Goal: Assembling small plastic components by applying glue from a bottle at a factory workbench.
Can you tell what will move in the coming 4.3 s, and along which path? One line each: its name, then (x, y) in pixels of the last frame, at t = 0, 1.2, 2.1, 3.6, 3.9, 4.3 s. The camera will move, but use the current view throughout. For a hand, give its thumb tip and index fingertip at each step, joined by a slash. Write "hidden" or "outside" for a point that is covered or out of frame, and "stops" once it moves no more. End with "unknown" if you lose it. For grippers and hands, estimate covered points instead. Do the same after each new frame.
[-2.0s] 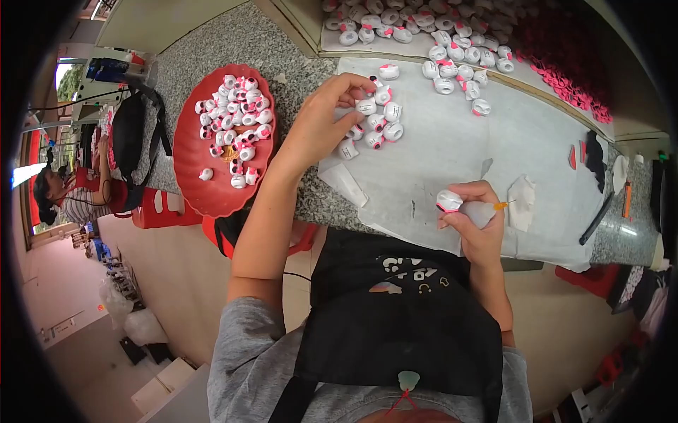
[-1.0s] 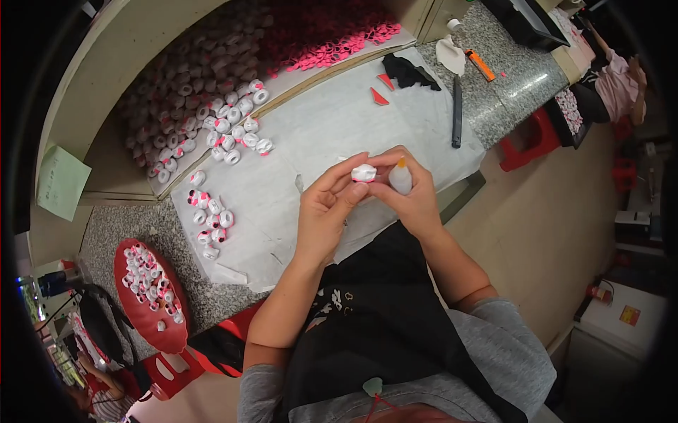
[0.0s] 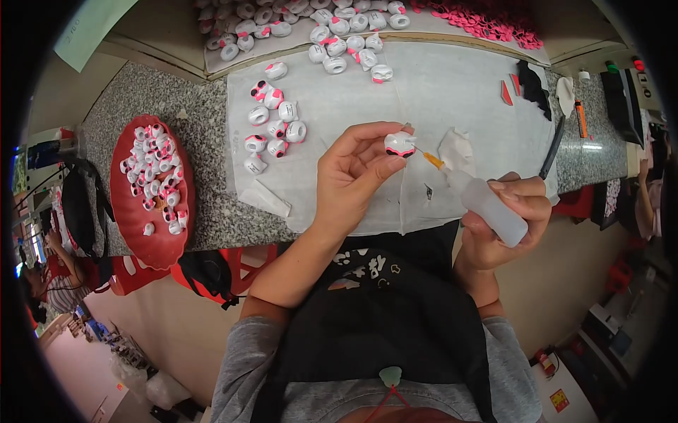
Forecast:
glue bottle with orange needle tip: (489, 209) (484, 209) (602, 165) (576, 142) (492, 172) (471, 170)
white plastic cat head: (399, 144) (404, 148) (383, 143) (382, 140) (396, 140) (403, 149)
tiny pink bow: (601, 142) (601, 142) (601, 142) hidden (444, 160) (422, 163)
left hand: (401, 162)/(395, 127) (405, 165)/(398, 129) (384, 156)/(376, 127) (387, 155)/(378, 127) (401, 158)/(395, 126) (403, 165)/(401, 138)
right hand: (451, 222)/(506, 198) (445, 216)/(501, 199) (593, 156)/(596, 153) (561, 122)/(562, 121) (454, 164)/(462, 159) (426, 168)/(434, 158)

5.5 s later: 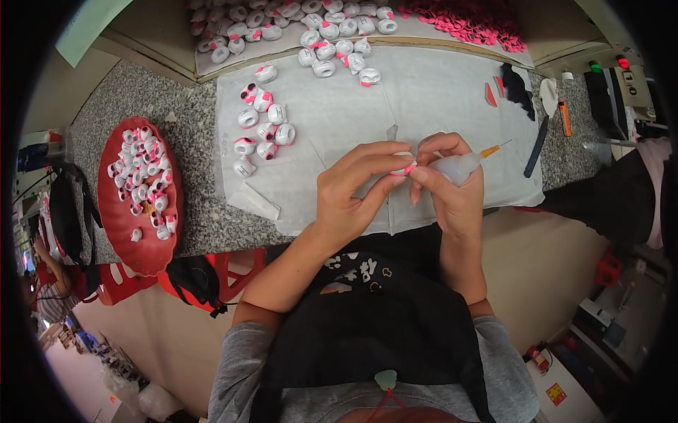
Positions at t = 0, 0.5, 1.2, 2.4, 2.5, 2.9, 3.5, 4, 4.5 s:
glue bottle with orange needle tip: (456, 167) (430, 179) (424, 189) (421, 177) (421, 173) (452, 124) (454, 123) (458, 128) (437, 135)
white plastic cat head: (403, 164) (393, 151) (392, 167) (252, 172) (167, 183) (168, 188) (172, 197) stops
tiny pink bow: (411, 167) (395, 147) hidden hidden hidden hidden hidden hidden hidden
white plastic cat head with sunglasses: (266, 74) (266, 74) (266, 74) (266, 74) (266, 74) (266, 74) (266, 74) (271, 66) (298, 133)
left hand: (398, 178)/(402, 160) (394, 163)/(384, 129) (385, 156)/(393, 140) (214, 160)/(248, 130) (148, 182)/(164, 158) (170, 190)/(164, 177) outside (276, 78)/(271, 61) (298, 145)/(296, 113)
right hand: (417, 170)/(425, 150) (394, 175)/(402, 135) (385, 182)/(409, 142) (389, 172)/(408, 122) (385, 171)/(398, 128) (441, 128)/(442, 106) (439, 122)/(439, 103) (444, 131)/(455, 111) (434, 149)/(442, 111)

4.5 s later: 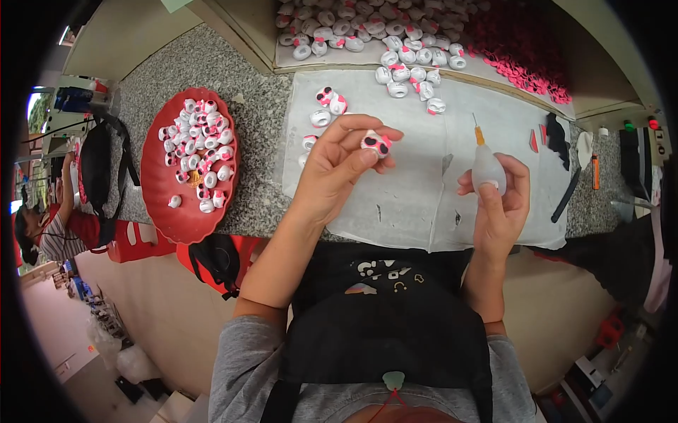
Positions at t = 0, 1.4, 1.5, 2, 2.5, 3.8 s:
glue bottle with orange needle tip: (487, 171) (489, 173) (495, 175) (487, 173) (482, 170) (482, 212)
handful of cat heads with sunglasses: (329, 109) (352, 116) (286, 103) (183, 201) hidden hidden
pair of cat heads with sunglasses: (342, 146) (342, 146) (342, 146) (342, 146) (185, 164) hidden
white plastic cat head with pink bow: (435, 106) (435, 106) (435, 106) (435, 106) (435, 106) (393, 161)
left hand: (373, 154)/(374, 126) (371, 122)/(358, 104) (312, 95)/(291, 80) (351, 159)/(339, 121) (192, 164)/(181, 159) (390, 175)/(388, 140)
right hand: (483, 183)/(494, 151) (491, 182)/(495, 157) (496, 186)/(501, 161) (489, 182)/(495, 157) (484, 178)/(489, 154) (466, 231)/(505, 206)

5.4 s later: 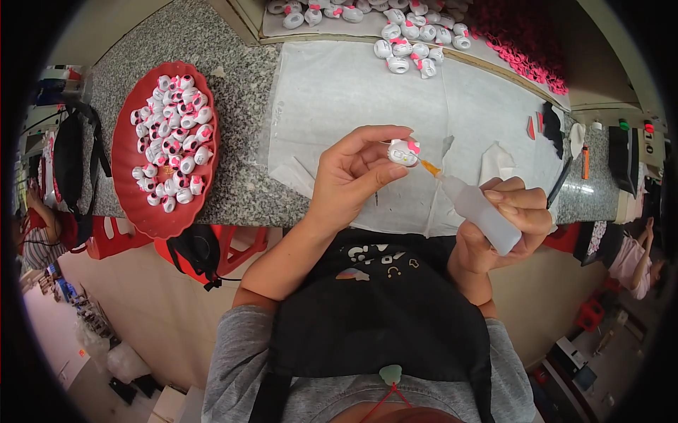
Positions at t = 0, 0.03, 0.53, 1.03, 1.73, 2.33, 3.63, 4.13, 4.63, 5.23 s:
glue bottle with orange needle tip: (483, 213) (483, 214) (529, 184) (507, 174) (437, 197) (498, 183) (478, 215) (469, 216) (480, 215) (505, 49)
folded white tissue: (497, 164) (497, 164) (497, 164) (492, 163) (434, 138) (476, 149) stops
left hand: (402, 171)/(402, 131) (402, 171)/(402, 131) (403, 166)/(402, 128) (409, 167)/(409, 134) (406, 170)/(398, 123) (399, 163)/(393, 128) (400, 167)/(393, 131) (405, 170)/(400, 135) (402, 164)/(395, 129) (396, 159)/(388, 126)

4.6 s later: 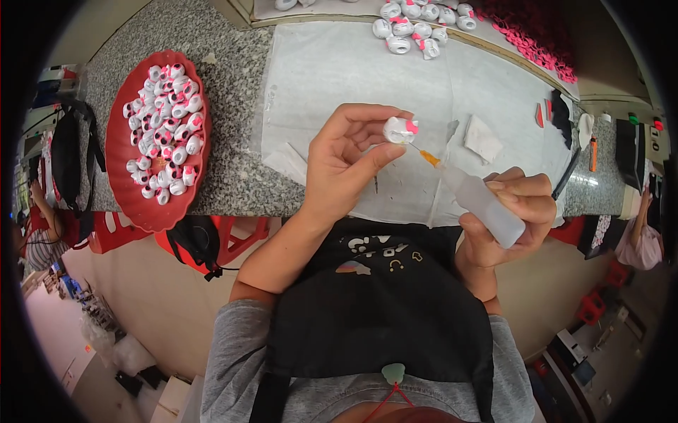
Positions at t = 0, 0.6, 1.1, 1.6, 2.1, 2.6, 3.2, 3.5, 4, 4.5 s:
glue bottle with orange needle tip: (485, 206) (509, 32) (515, 68) (472, 153) (468, 156) (460, 162) (461, 164) (462, 165) (459, 161) (454, 157)
white plastic cat head with pink bow: (400, 129) (392, 126) (396, 126) (402, 134) (407, 142) (417, 157) (419, 160) (417, 157) (416, 152) (214, 135)
miniature pink sunglasses: hidden hidden hidden (411, 156) (411, 152) (419, 167) (421, 170) hidden hidden hidden
left hand: (399, 150)/(391, 112) (393, 144)/(383, 109) (394, 143)/(384, 110) (399, 152)/(392, 120) (403, 161)/(402, 128) (404, 169)/(413, 142) (408, 170)/(415, 151) (407, 169)/(414, 147) (407, 169)/(417, 142) (240, 132)/(224, 118)
right hand: (457, 214)/(508, 194) (505, 35)/(509, 26) (511, 61)/(511, 51) (428, 160)/(436, 153) (424, 156)/(435, 144) (415, 171)/(418, 139) (416, 176)/(420, 146) (419, 173)/(417, 140) (422, 167)/(420, 136) (424, 162)/(424, 108)

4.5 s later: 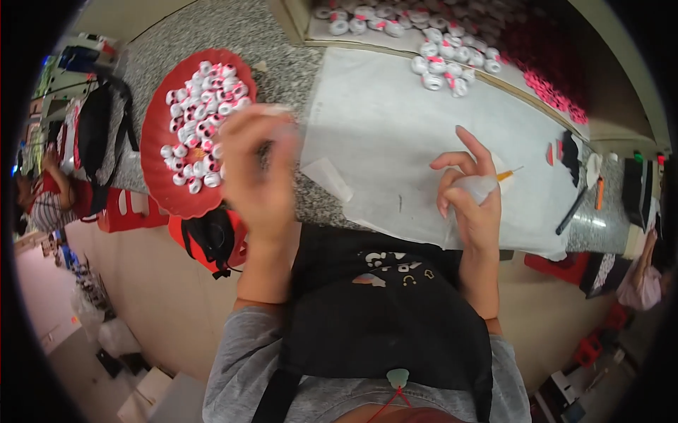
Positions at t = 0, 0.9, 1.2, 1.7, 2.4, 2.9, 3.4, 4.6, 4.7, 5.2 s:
glue bottle with orange needle tip: (476, 187) (506, 184) (505, 185) (504, 186) (553, 201) (516, 228) hidden (494, 231) (492, 231) (528, 201)
handful of cat heads with pink bows: (478, 58) (478, 58) (478, 56) (461, 82) (454, 88) stops
white plastic cat head with pink bow: hidden hidden hidden hidden (447, 134) (435, 148) (435, 156) (434, 161) (435, 162) (421, 151)
left hand: (300, 135)/(291, 119) (478, 94)/(479, 65) (496, 91)/(498, 71) (471, 127)/(476, 117) (458, 147)/(465, 133) (432, 164)/(435, 128) (432, 172)/(436, 134) (432, 179)/(440, 146) (430, 179)/(440, 148) (420, 170)/(427, 139)
right hand: (451, 188)/(455, 142) (501, 189)/(506, 170) unknown

